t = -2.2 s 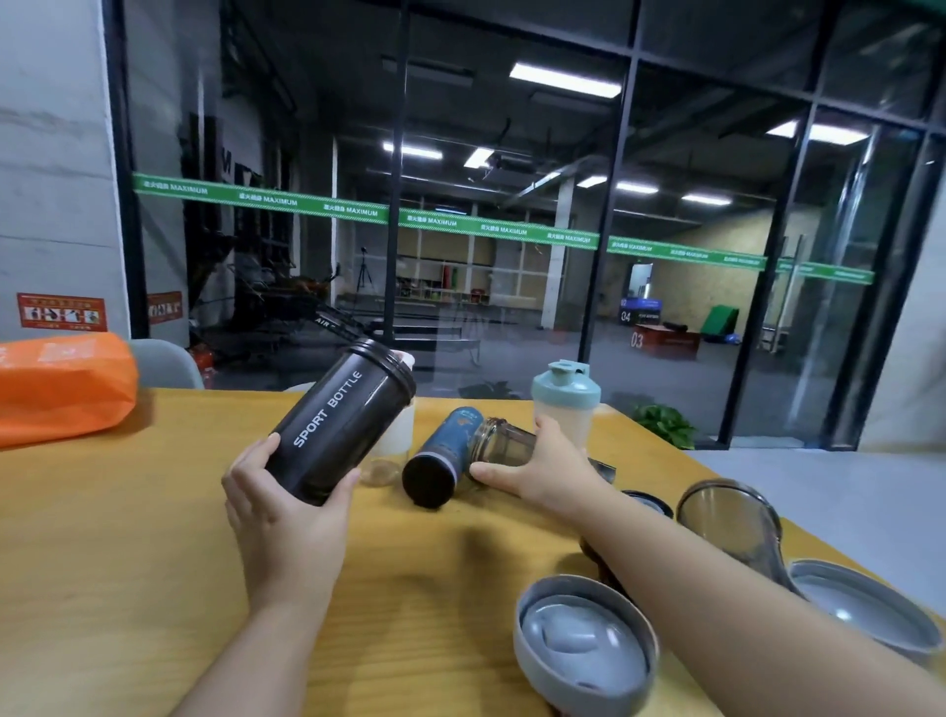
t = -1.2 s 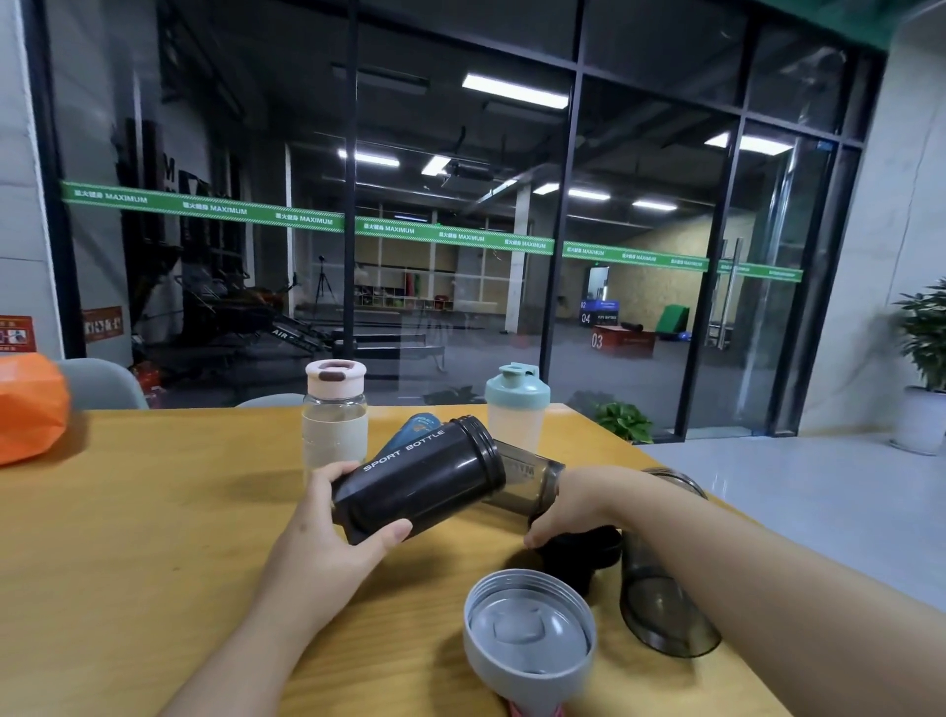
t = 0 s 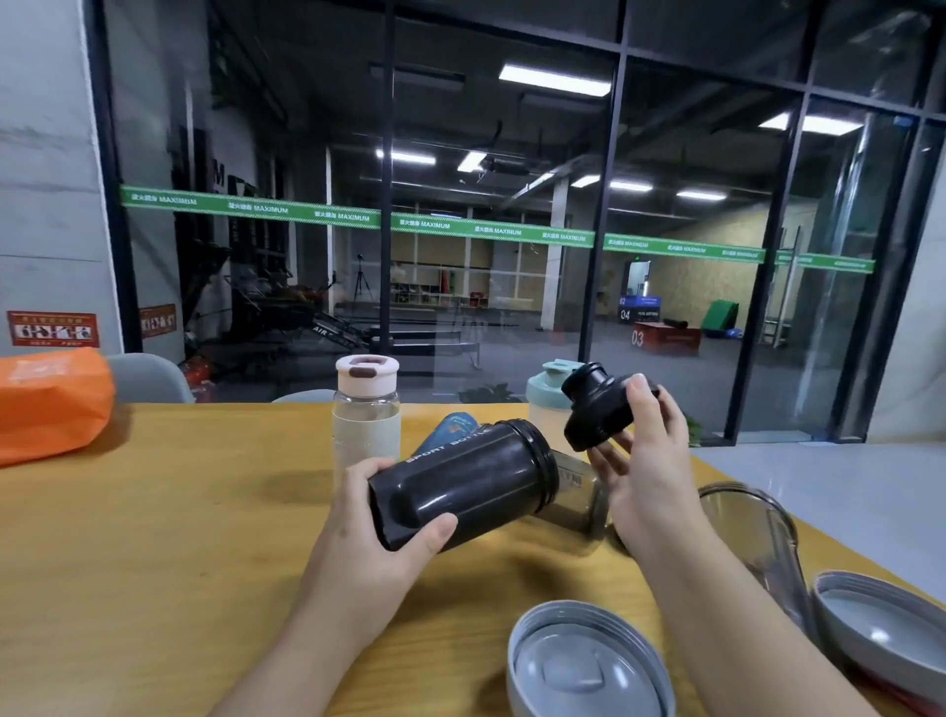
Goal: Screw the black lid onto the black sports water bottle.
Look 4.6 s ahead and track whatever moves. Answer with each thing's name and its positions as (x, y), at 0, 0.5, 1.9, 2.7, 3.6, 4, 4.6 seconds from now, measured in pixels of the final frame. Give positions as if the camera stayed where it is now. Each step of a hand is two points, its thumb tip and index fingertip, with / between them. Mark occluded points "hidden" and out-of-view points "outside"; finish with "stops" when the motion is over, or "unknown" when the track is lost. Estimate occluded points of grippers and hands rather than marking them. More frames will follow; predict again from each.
black sports bottle: (463, 483) (459, 476) (439, 476) (428, 494) (444, 488) (431, 514) (440, 500)
black flip-top bottle lid: (603, 407) (594, 432) (550, 443) (541, 473) (558, 492) (542, 494) (552, 488)
left hand: (450, 519)/(400, 461) (453, 519)/(406, 459) (398, 477)/(389, 441) (386, 456)/(392, 475) (414, 489)/(410, 433) (351, 460)/(405, 526) (397, 493)/(403, 461)
right hand: (629, 375)/(642, 375) (621, 405)/(613, 426) (522, 450)/(532, 426) (558, 428)/(530, 455) (571, 430)/(545, 469) (559, 430)/(527, 447) (573, 425)/(541, 437)

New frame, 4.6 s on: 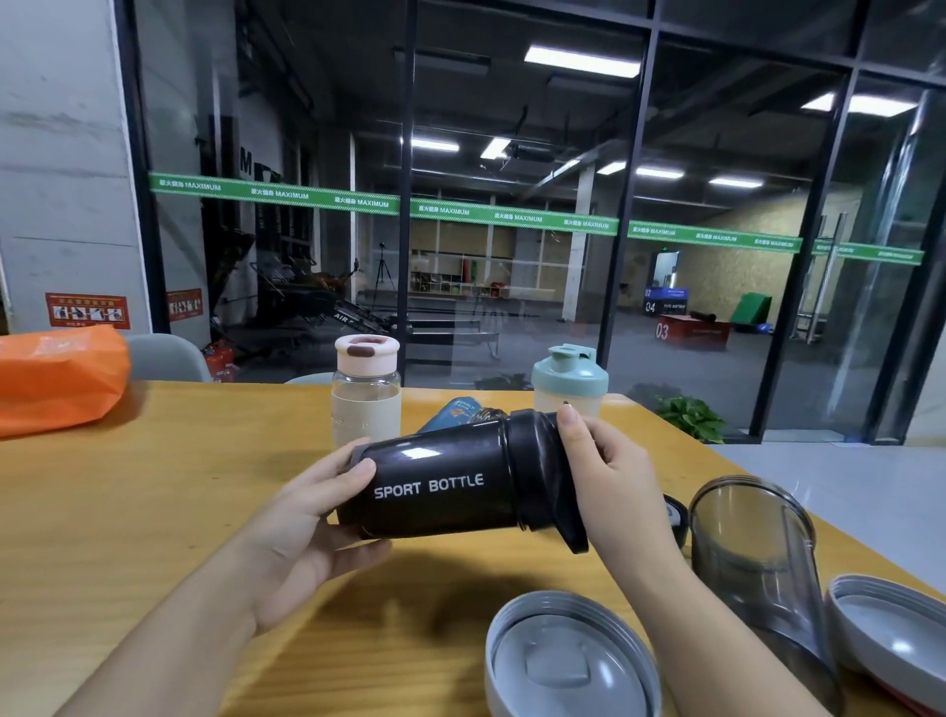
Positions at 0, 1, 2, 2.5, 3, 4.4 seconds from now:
black sports bottle: (429, 482) (429, 458) (411, 505) (423, 482) (417, 480) (415, 460)
black flip-top bottle lid: (544, 473) (547, 455) (521, 459) (543, 472) (529, 452) (535, 450)
left hand: (383, 473)/(394, 441) (362, 440)/(388, 467) (361, 441)/(413, 498) (403, 464)/(392, 435) (362, 437)/(403, 462) (360, 424)/(378, 436)
right hand: (570, 408)/(537, 421) (575, 389)/(549, 416) (543, 415)/(533, 381) (560, 412)/(547, 418) (559, 417)/(544, 386) (568, 396)/(525, 419)

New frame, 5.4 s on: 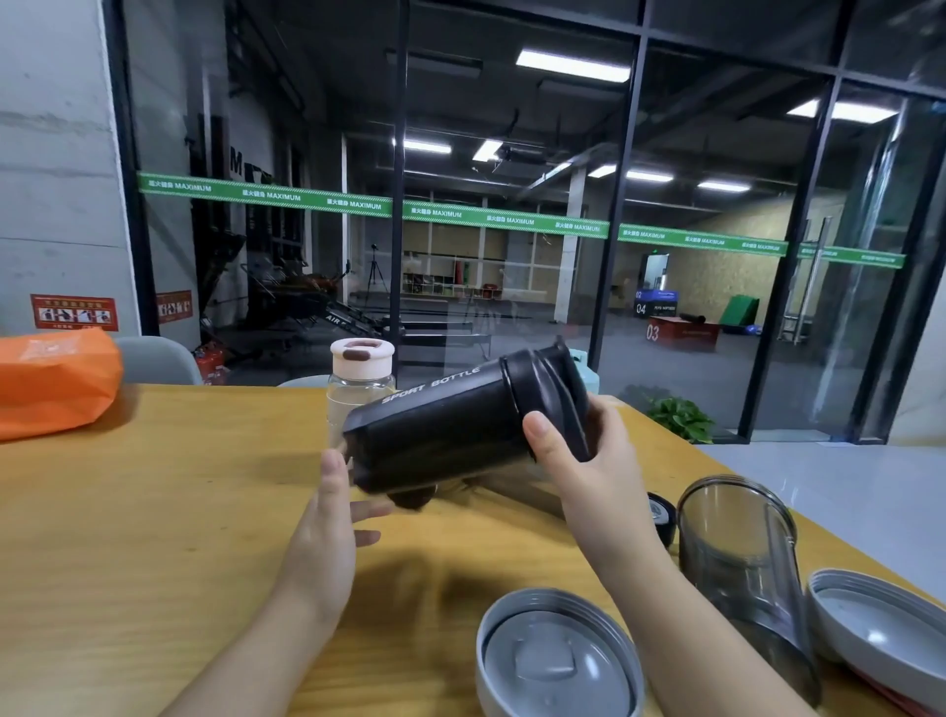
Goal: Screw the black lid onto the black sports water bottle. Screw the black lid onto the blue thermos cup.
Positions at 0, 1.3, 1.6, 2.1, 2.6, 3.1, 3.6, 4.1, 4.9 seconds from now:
black sports bottle: (432, 435) (657, 405) (654, 426) (642, 441) (638, 442) (638, 439) (645, 441) (648, 424) (648, 424)
black flip-top bottle lid: (548, 396) (668, 325) (656, 352) (639, 369) (636, 372) (634, 372) (636, 373) (645, 376) (645, 376)
blue patterned thermos: (414, 495) (414, 495) (414, 495) (414, 495) (414, 495) (447, 444) (446, 444) (443, 451) (416, 477)
left hand: (326, 442)/(370, 431) (434, 497)/(411, 439) (423, 503)/(402, 453) (420, 507)/(400, 461) (430, 504)/(391, 460) (426, 505)/(391, 462) (426, 511)/(389, 466) (423, 545)/(388, 490) (405, 535)/(341, 493)
right hand: (530, 422)/(550, 390) (633, 362)/(697, 291) (626, 383)/(679, 327) (609, 392)/(665, 356) (607, 392)/(668, 367) (608, 389)/(661, 363) (618, 395)/(670, 341) (637, 397)/(679, 341) (736, 464)/(745, 425)

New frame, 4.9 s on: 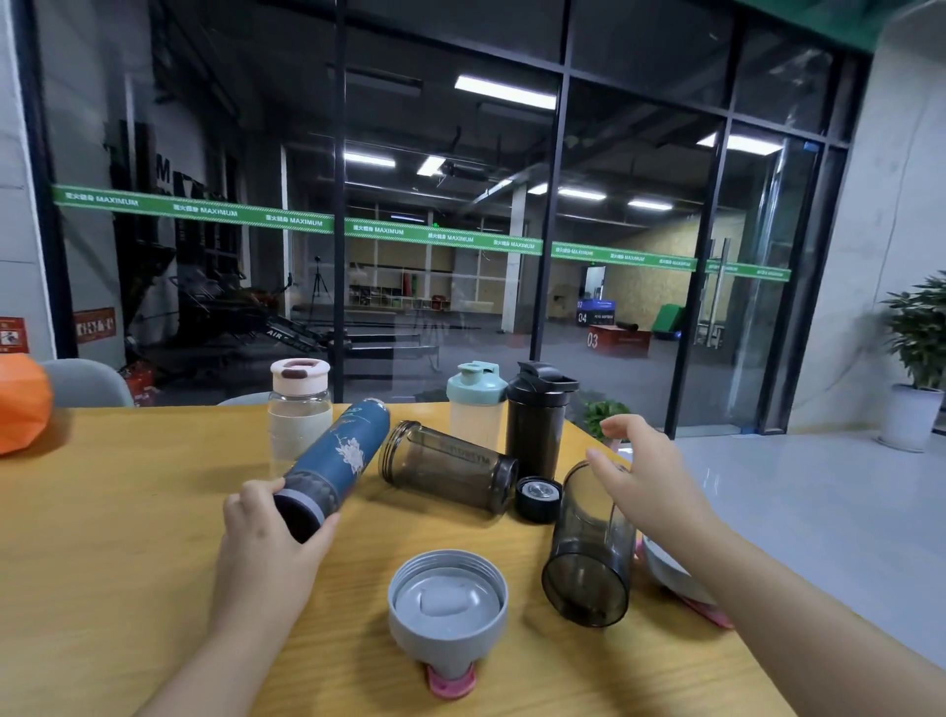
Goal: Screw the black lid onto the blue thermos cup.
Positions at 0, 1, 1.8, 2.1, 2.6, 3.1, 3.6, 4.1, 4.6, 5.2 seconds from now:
blue patterned thermos: (334, 464) (385, 460) (370, 456) (369, 454) (354, 450) (350, 451) (345, 462) (344, 471) (349, 476) (352, 483)
dark round thermos lid: (538, 498) (539, 499) (538, 491) (537, 475) (519, 449) (491, 436) (490, 434) (491, 439) (476, 450) (475, 454)
left hand: (336, 521)/(279, 490) (299, 482)/(324, 490) (289, 482)/(319, 491) (286, 483)/(317, 490) (273, 480)/(299, 491) (256, 471)/(283, 480) (227, 463)/(255, 481) (224, 457)/(248, 479) (233, 454)/(257, 481) (240, 461)/(258, 489)
right hand: (588, 446)/(599, 418) (517, 495)/(536, 476) (520, 504)/(536, 464) (519, 488)/(540, 445) (501, 469)/(524, 417) (465, 455)/(491, 409) (462, 465)/(486, 400) (474, 481)/(484, 411) (466, 493)/(463, 411) (477, 480)/(465, 411)

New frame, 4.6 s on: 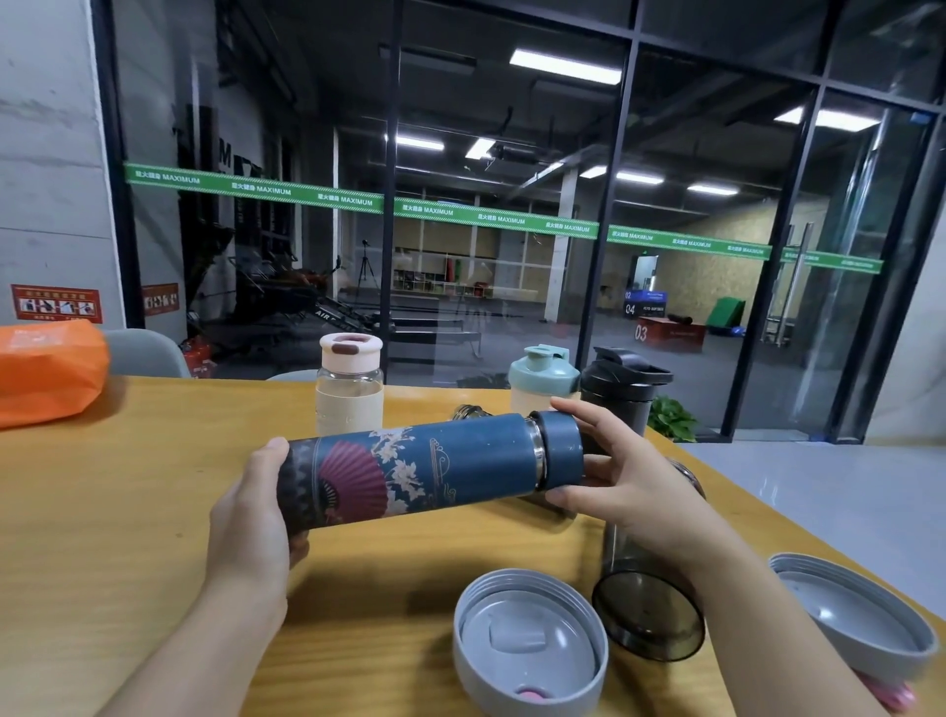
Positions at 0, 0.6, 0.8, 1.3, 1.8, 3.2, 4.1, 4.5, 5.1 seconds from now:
dark round thermos lid: (557, 448) (555, 454) (550, 460) (555, 470) (548, 457) stops
left hand: (278, 436)/(303, 469) (286, 445)/(305, 478) (288, 449)/(305, 487) (292, 454)/(313, 486) (290, 457)/(309, 491) stops
right hand: (546, 500)/(545, 401) (560, 486)/(546, 401) (555, 484)/(543, 405) (564, 439)/(531, 462) (553, 478)/(539, 414) (542, 444)/(532, 436) (556, 470)/(524, 405) (547, 421)/(534, 462) (543, 470)/(528, 404)

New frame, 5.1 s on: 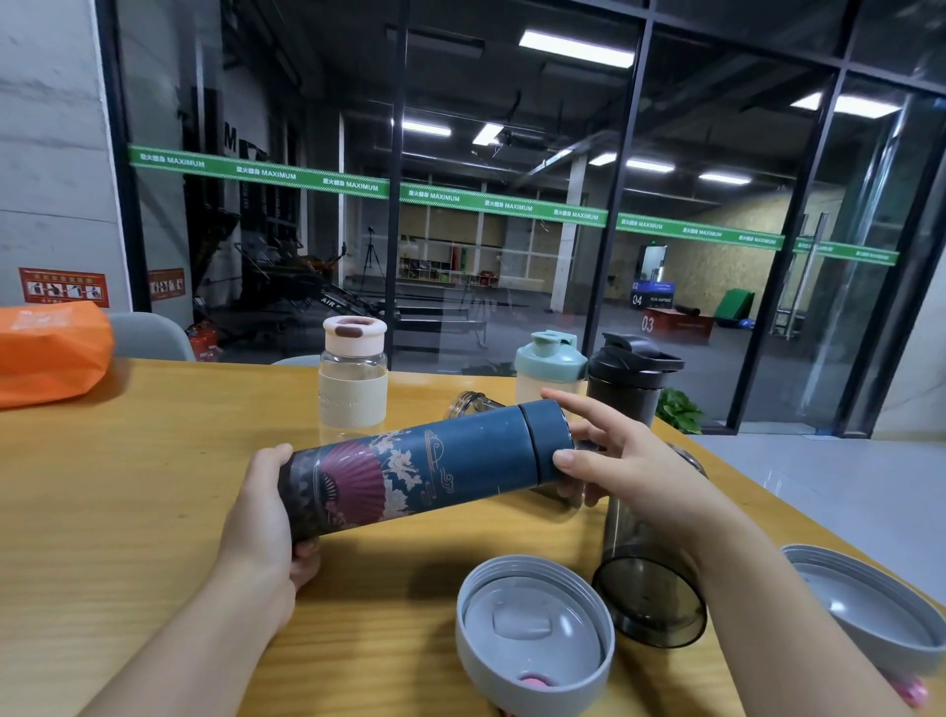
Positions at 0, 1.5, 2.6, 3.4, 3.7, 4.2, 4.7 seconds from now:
blue patterned thermos: (408, 470) (413, 462) (447, 422) (374, 402) (368, 397) (361, 400) (360, 399)
dark round thermos lid: (548, 441) (561, 441) (546, 340) (395, 291) (375, 287) (361, 288) (366, 290)
left hand: (291, 445)/(311, 478) (277, 426)/(311, 460) (329, 436)/(385, 454) (321, 505)/(313, 447) (325, 500)/(328, 443) (336, 489)/(334, 451) (349, 484)/(336, 445)
right hand: (551, 455)/(535, 389) (548, 437)/(533, 405) (531, 323)/(532, 324) (369, 285)/(413, 297) (343, 282)/(409, 273) (326, 275)/(393, 259) (396, 318)/(452, 279)

